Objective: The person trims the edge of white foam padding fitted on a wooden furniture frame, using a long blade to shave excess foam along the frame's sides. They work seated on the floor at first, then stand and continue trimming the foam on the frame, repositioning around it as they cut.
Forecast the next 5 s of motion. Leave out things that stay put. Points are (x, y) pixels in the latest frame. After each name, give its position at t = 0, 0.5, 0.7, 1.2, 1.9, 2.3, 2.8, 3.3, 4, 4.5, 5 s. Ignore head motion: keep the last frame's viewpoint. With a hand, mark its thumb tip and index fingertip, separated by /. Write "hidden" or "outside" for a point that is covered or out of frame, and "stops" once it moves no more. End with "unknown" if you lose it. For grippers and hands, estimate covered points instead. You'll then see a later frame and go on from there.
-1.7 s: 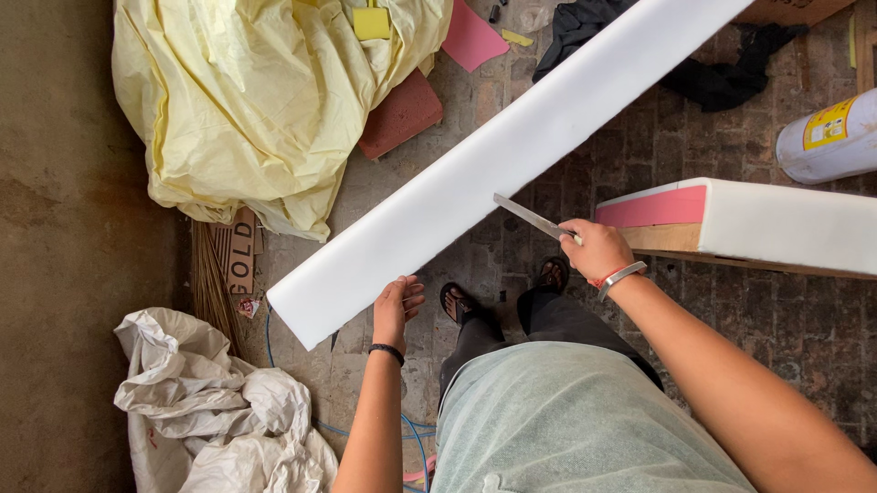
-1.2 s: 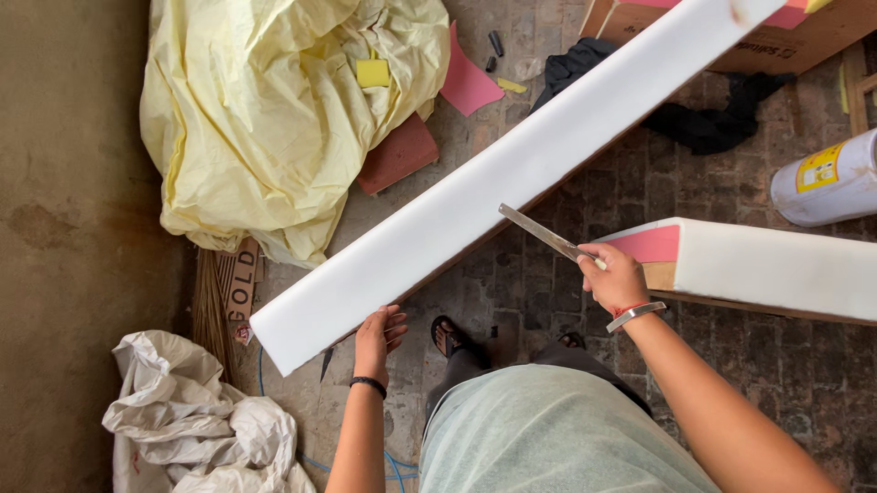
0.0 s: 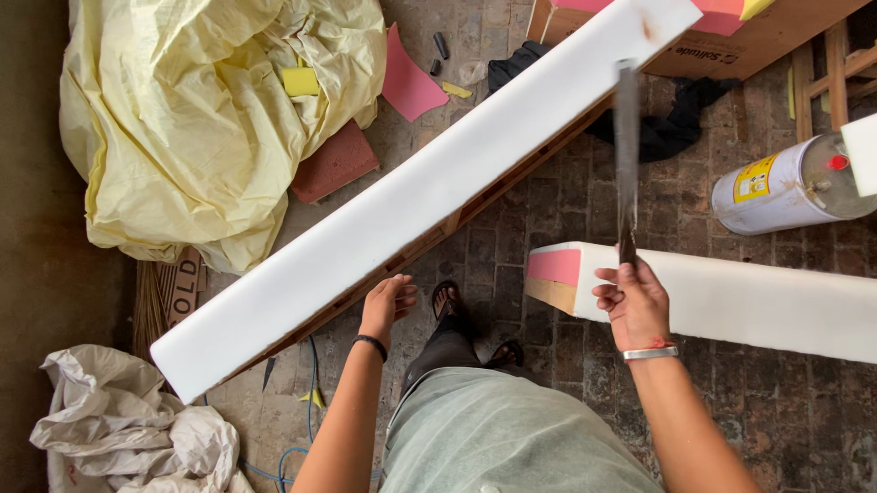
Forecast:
long steel blade: (626, 178) (567, 159) (589, 157) (600, 171) (682, 125) (656, 203) (665, 224) (694, 255) (697, 282) (689, 272) (668, 272)
left hand: (399, 278)/(411, 278) (439, 200)/(437, 201) (452, 189)/(444, 186) (449, 193)/(447, 199) (439, 275)/(435, 289) (454, 334)/(456, 328) (446, 359)/(439, 363) (413, 311)/(425, 331) (412, 290)/(423, 301) (457, 301)/(442, 307) (451, 299)/(454, 279)
right hand: (622, 266)/(612, 254) (539, 241)/(533, 239) (547, 240)/(541, 238) (560, 254)/(553, 250) (627, 245)/(614, 236) (637, 288)/(634, 296) (616, 309)/(618, 308) (622, 320)/(635, 340) (598, 343)/(603, 362) (616, 342)/(600, 341) (625, 327)/(622, 331)

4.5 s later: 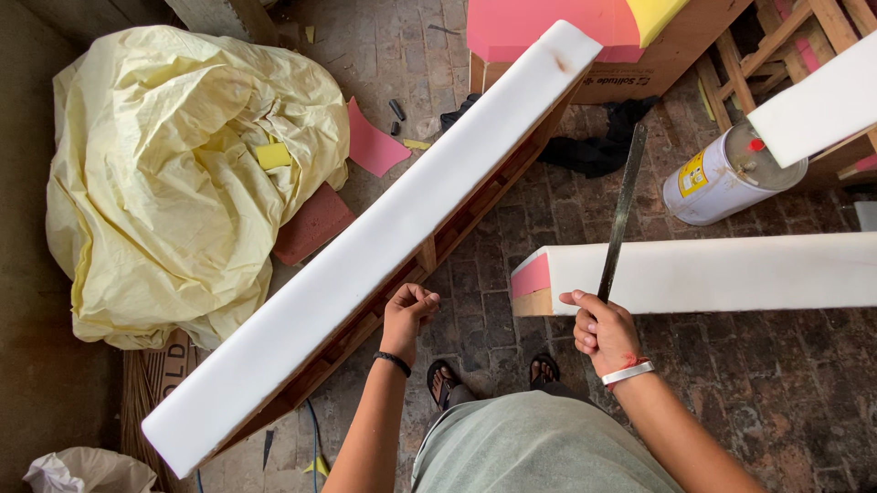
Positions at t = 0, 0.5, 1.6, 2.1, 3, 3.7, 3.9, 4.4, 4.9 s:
long steel blade: (621, 222) (604, 225) (568, 223) (492, 262) (528, 246) (560, 267) (589, 292) (715, 306) outside
left hand: (433, 296)/(421, 303) (428, 296)/(428, 278) (405, 277)/(411, 269) (398, 273)/(403, 265) (345, 278)/(387, 259) (321, 295)/(386, 270) (347, 286)/(411, 270) (459, 292)/(517, 280) (795, 334)/(787, 339)
right hand: (578, 298)/(566, 303) (581, 282)/(581, 288) (577, 286)/(566, 285) (539, 300)/(527, 304) (545, 293)/(541, 296) (568, 326)/(560, 334) (589, 350)/(578, 355) (708, 367)/(699, 374) outside

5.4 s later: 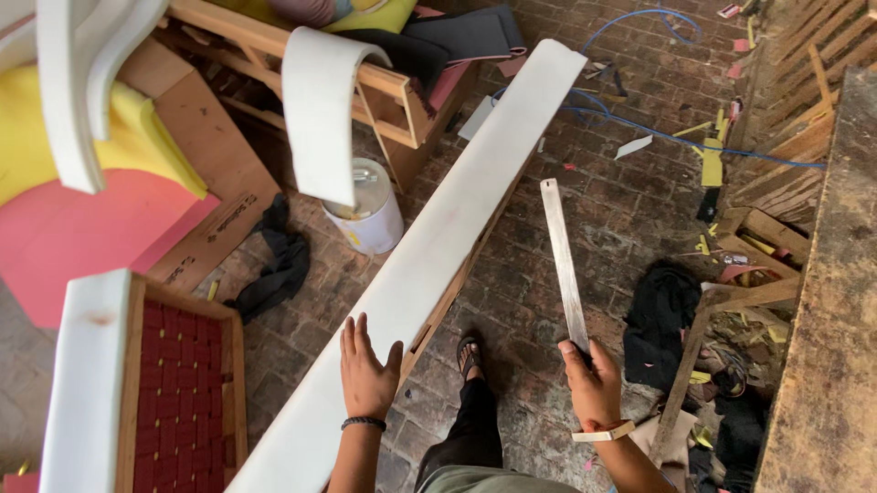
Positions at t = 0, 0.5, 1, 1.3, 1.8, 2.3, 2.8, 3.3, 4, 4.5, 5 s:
long steel blade: (566, 274) (608, 155) (644, 59) (670, 13) outside (612, 18) (560, 40) (552, 55) (564, 60) (588, 79) (539, 35)
left hand: (398, 345)/(360, 315) (468, 212)/(443, 185) (527, 159)/(502, 150) (557, 143)/(531, 137) (555, 72)/(519, 80) (588, 61)/(577, 69) (573, 35)/(568, 52) (565, 42)/(568, 57) (564, 47)/(566, 60) (562, 48)/(566, 60) (563, 40)/(566, 54)
right hand: (566, 345)/(568, 359) (607, 221)/(603, 229) (657, 115)/(657, 124) (691, 63)/(680, 64) (689, 25)/(679, 27) (635, 43)/(629, 41) (588, 56)/(585, 52) (586, 67)/(582, 64) (593, 67)/(590, 65) (623, 85)/(622, 82) (560, 54)/(561, 58)

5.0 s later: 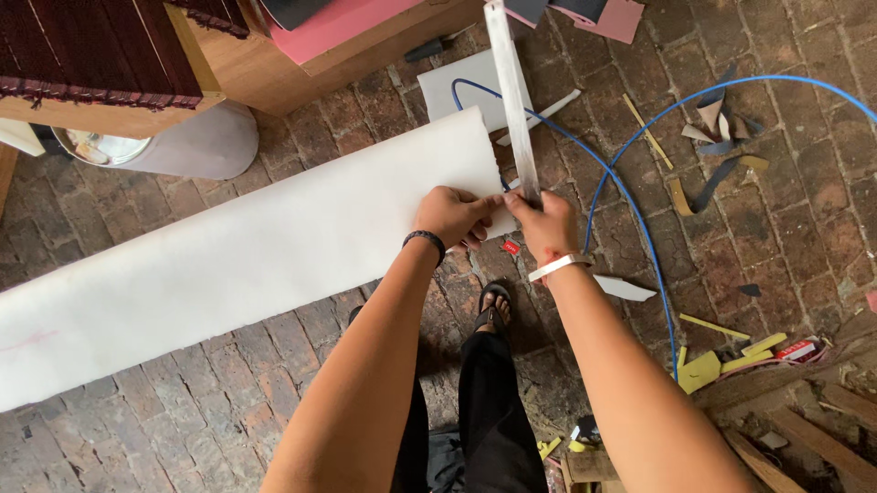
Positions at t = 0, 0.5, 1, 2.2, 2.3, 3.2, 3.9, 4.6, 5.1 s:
long steel blade: (514, 112) (536, 112) (589, 123) (531, 13) (538, 11) outside outside outside outside
left hand: (509, 191)/(490, 224) (503, 191)/(484, 222) (500, 190)/(484, 220) (460, 133)/(431, 89) (462, 135)/(431, 89) outside outside outside outside
right hand: (507, 194)/(512, 196) (515, 200)/(516, 203) (548, 200)/(549, 212) (494, 77)/(487, 93) (504, 80)/(499, 93) outside outside outside outside

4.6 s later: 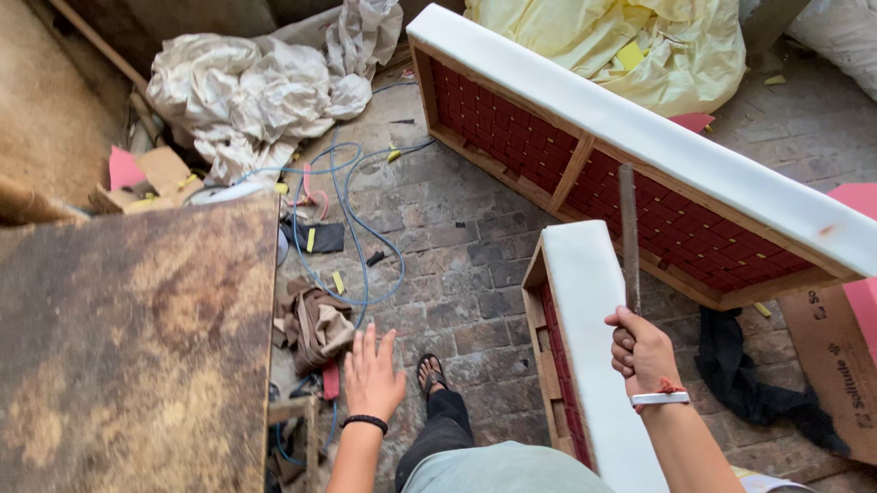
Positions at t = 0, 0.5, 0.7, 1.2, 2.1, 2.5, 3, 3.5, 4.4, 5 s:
long steel blade: (630, 251) (635, 206) (647, 196) (684, 203) (606, 237) (581, 226) (587, 207) (586, 196) (595, 161) (589, 199)
left hand: (400, 371)/(379, 334) (405, 258)/(390, 230) (435, 235)/(425, 209) (488, 177)/(487, 163) (523, 170)/(530, 175) (524, 173)/(529, 181) (528, 165)/(535, 173) (529, 161)/(536, 167) (551, 145)/(558, 159) (541, 157)/(545, 168)
right hand: (624, 306)/(612, 324) (622, 247)/(619, 247) (626, 218)/(626, 218) (647, 222)/(656, 222) (560, 234)/(569, 244) (550, 240)/(559, 247) (567, 219)/(582, 223) (571, 205)/(586, 208) (571, 183)/(583, 187) (586, 215)/(588, 219)

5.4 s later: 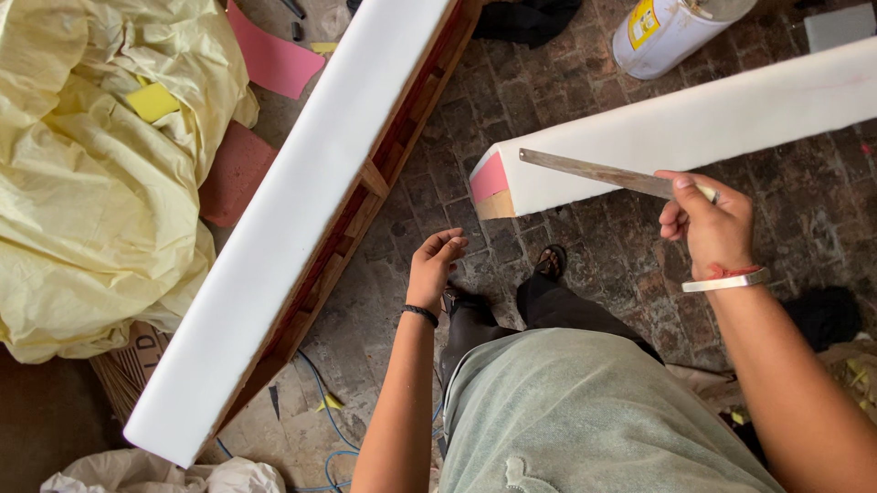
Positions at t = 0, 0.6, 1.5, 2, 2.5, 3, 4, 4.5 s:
long steel blade: (615, 175) (737, 183) (599, 182) (555, 183) (582, 184) (599, 167) (691, 150) (716, 137)
left hand: (455, 240)/(460, 232) (510, 244)/(510, 235) (544, 247)/(538, 239) (570, 271)/(561, 266) (605, 252)/(596, 247) (637, 247)/(626, 242) (696, 201)/(687, 196) (718, 183)/(707, 179)
right hand: (685, 176)/(662, 178) (829, 175)/(794, 179) (623, 175)/(607, 173) (567, 173)/(559, 173) (590, 170)/(584, 172) (614, 148)/(605, 148) (690, 132)/(682, 134) (724, 124)/(712, 125)

